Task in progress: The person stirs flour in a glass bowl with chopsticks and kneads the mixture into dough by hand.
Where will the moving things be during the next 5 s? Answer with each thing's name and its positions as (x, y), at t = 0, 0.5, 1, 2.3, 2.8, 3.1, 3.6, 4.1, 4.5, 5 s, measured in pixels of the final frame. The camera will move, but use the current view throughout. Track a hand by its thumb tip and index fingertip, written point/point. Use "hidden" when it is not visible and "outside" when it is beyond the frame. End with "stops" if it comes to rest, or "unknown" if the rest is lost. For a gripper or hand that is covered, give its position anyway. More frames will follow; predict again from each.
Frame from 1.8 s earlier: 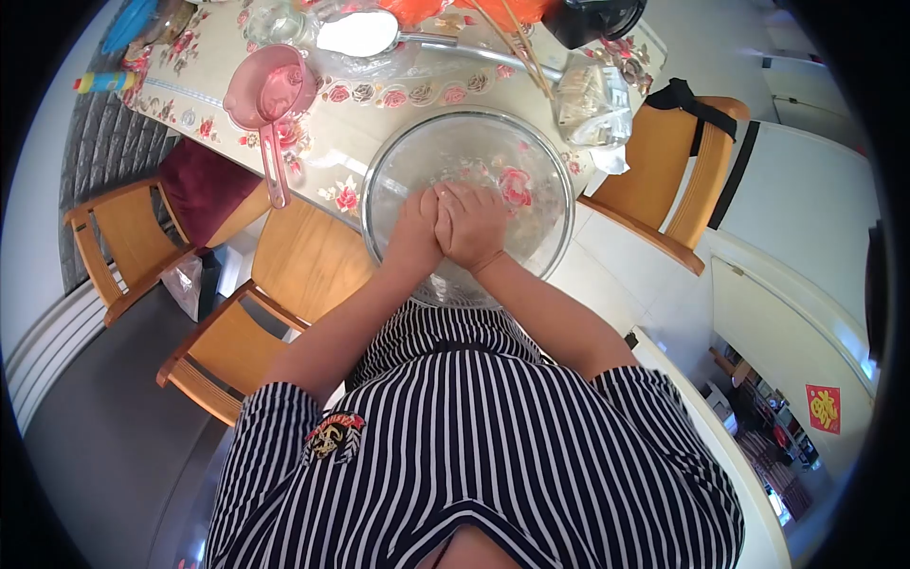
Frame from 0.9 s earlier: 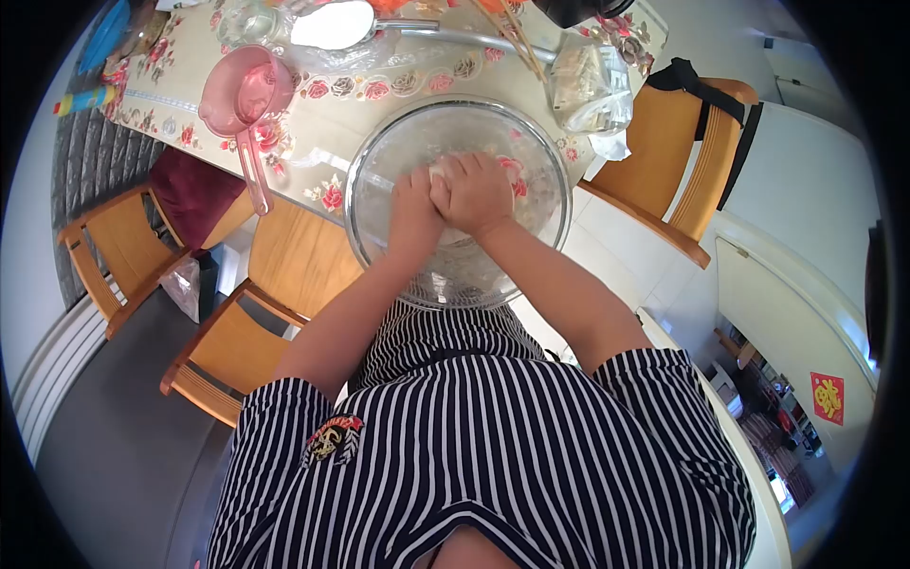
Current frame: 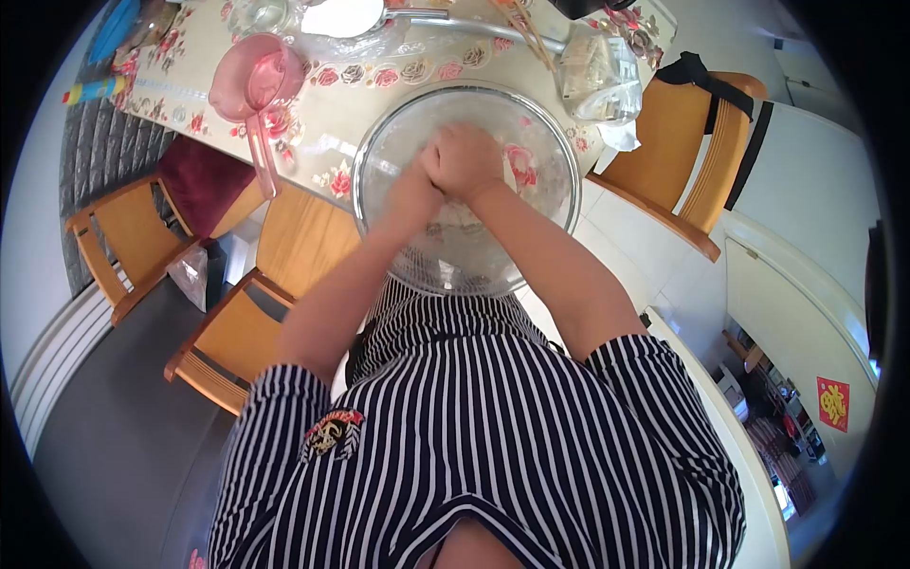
white dough ball: (455, 196) (461, 211) (469, 202) (465, 190) (459, 210) (466, 194) (460, 201) (471, 205) (458, 192) (467, 213)
left hand: (443, 173)/(435, 150) (459, 204)/(451, 166) (465, 202)/(464, 145) (465, 175)/(450, 138) (458, 204)/(446, 161) (458, 160)/(442, 124) (462, 199)/(447, 168) (470, 197)/(467, 149) (448, 183)/(433, 152) (480, 220)/(463, 176)
right hand: (432, 148)/(439, 148) (454, 187)/(455, 178) (467, 133)/(467, 144) (440, 153)/(453, 152) (448, 185)/(451, 174) (453, 132)/(461, 138) (451, 191)/(454, 174) (467, 143)/(469, 147) (439, 171)/(443, 161) (464, 191)/(464, 176)

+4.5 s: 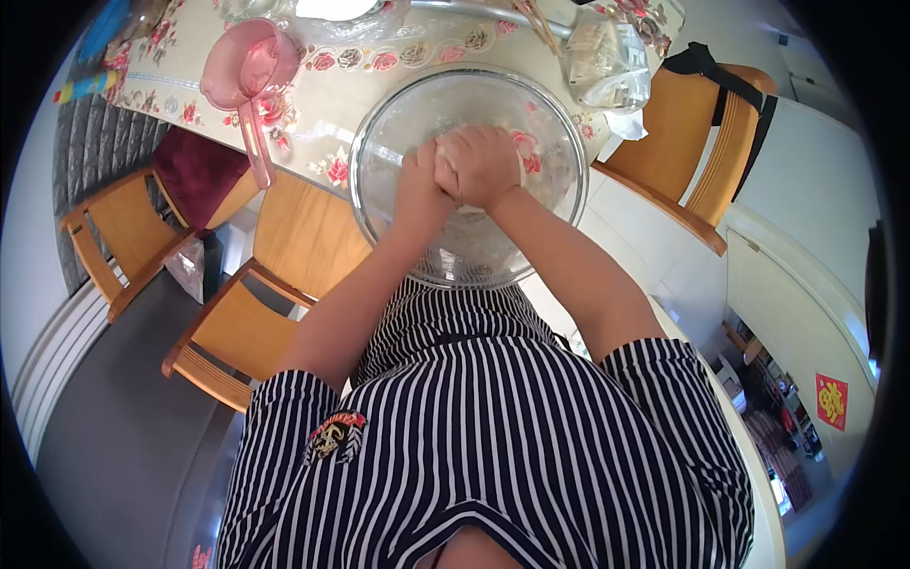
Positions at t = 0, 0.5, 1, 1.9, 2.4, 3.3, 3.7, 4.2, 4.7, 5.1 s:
white dough ball: (461, 179) (470, 201) (458, 175) (465, 188) (456, 183) (456, 179) (457, 187) (470, 194) (457, 178) (456, 194)
left hand: (450, 169)/(434, 138) (483, 208)/(466, 163) (459, 164)/(444, 118) (466, 202)/(463, 153) (452, 169)/(436, 129) (460, 165)/(443, 128) (458, 189)/(452, 159) (470, 190)/(471, 147) (462, 170)/(439, 135) (463, 211)/(447, 169)
right hand: (441, 157)/(444, 146) (467, 178)/(467, 163) (444, 108)/(456, 125) (456, 146)/(470, 146) (435, 132)/(445, 128) (449, 108)/(458, 123) (447, 166)/(446, 155) (466, 164)/(473, 148) (438, 133)/(452, 134) (446, 186)/(447, 169)

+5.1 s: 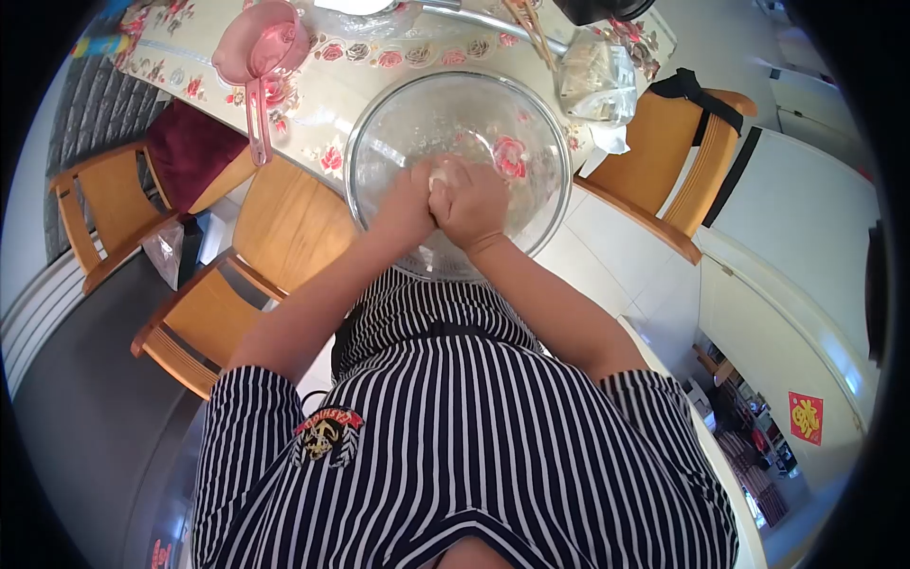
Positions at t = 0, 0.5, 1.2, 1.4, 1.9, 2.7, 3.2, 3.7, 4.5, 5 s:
white dough ball: (445, 189) (465, 179) (456, 179) (458, 202) (453, 172) (471, 177) (449, 178) (453, 203) (442, 192) (455, 180)
left hand: (449, 207)/(437, 166) (449, 185)/(442, 136) (456, 189)/(443, 137) (463, 210)/(449, 163) (455, 166)/(451, 108) (448, 175)/(454, 128) (445, 142)/(439, 100) (463, 193)/(449, 149) (435, 188)/(436, 144) (468, 211)/(475, 158)
right hand: (438, 177)/(440, 162) (459, 127)/(463, 126) (454, 123)/(458, 125) (455, 175)/(458, 166) (445, 115)/(454, 123) (469, 115)/(468, 119) (443, 119)/(449, 128) (448, 173)/(452, 157) (440, 158)/(444, 152) (466, 170)/(465, 157)

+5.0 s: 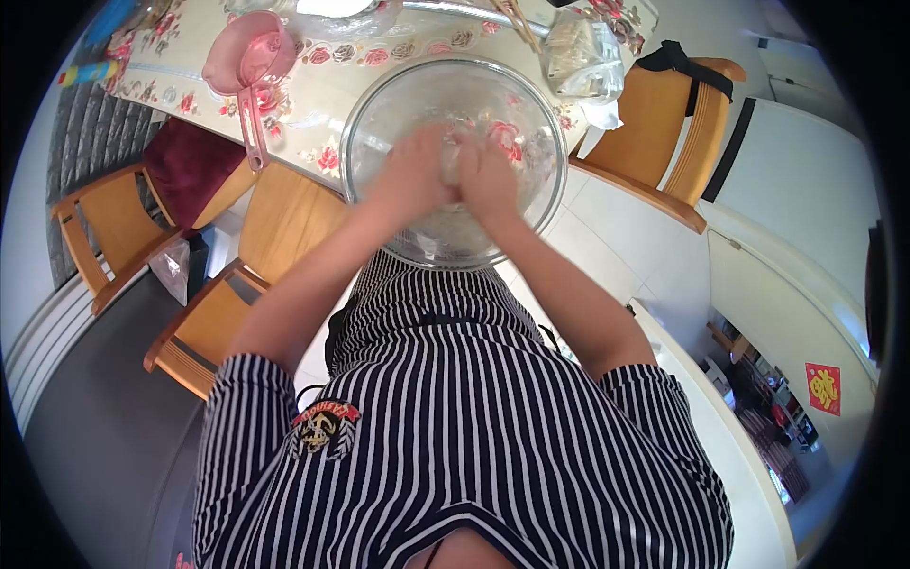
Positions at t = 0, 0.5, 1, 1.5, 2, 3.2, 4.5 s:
left hand: (466, 196)/(468, 144) (433, 143)/(426, 121) (435, 167)/(423, 136) (460, 195)/(441, 151) (446, 162)/(431, 122) (451, 149)/(438, 122) (449, 149)/(435, 118)
right hand: (460, 157)/(459, 145) (455, 101)/(455, 106) (429, 141)/(436, 139) (448, 154)/(446, 148) (434, 110)/(444, 114) (436, 126)/(440, 119) (433, 130)/(435, 123)

